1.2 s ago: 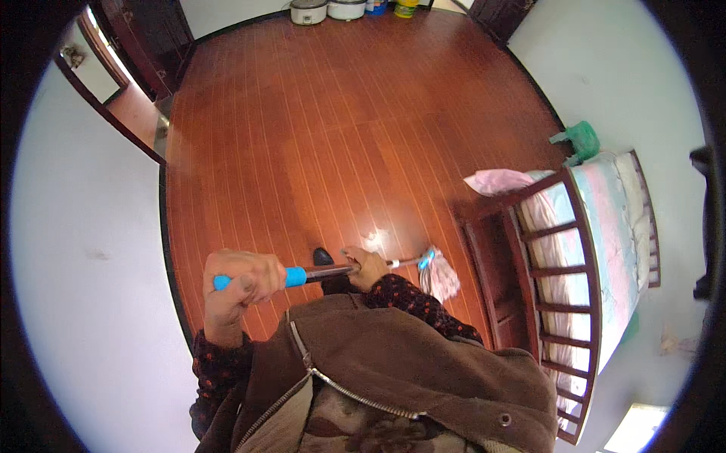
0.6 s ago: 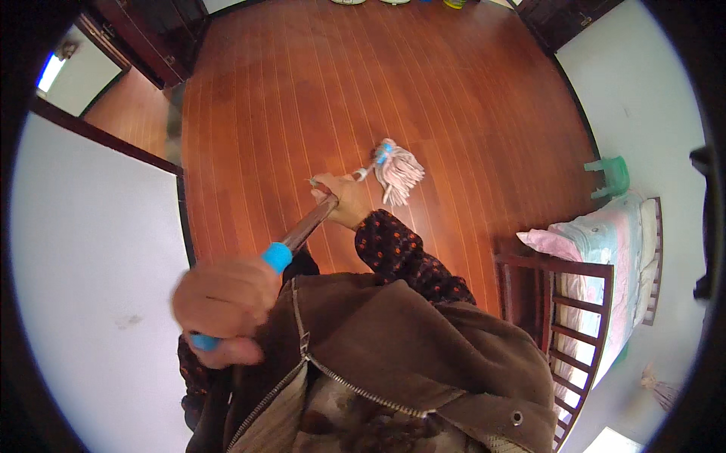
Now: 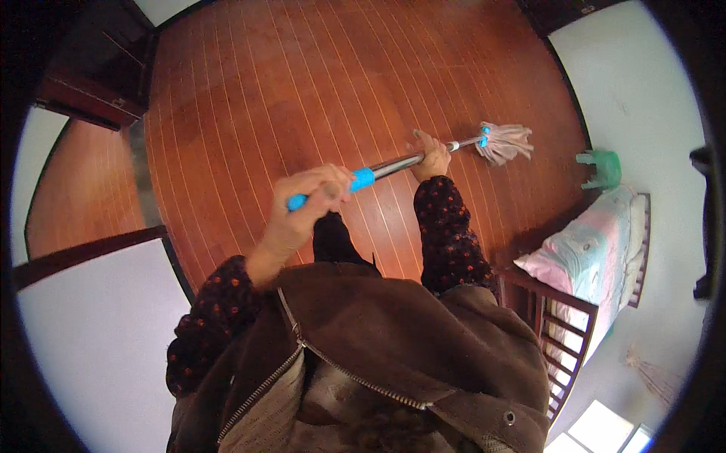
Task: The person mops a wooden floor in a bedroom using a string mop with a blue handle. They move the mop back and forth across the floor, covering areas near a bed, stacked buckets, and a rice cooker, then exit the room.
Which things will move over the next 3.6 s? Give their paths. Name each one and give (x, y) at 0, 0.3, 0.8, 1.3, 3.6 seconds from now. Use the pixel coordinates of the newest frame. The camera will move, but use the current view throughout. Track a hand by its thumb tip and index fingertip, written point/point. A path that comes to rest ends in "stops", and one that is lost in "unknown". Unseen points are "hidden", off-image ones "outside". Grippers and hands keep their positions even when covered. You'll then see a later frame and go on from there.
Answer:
string mop with blue handle: (424, 156) (322, 117) (203, 151) (354, 165) (191, 152)
left hand: (335, 196)/(330, 214) (181, 183)/(192, 197) unknown
right hand: (410, 151)/(415, 137) (311, 144)/(305, 130) (195, 184)/(192, 181) (366, 188)/(363, 176) (185, 159)/(186, 149)

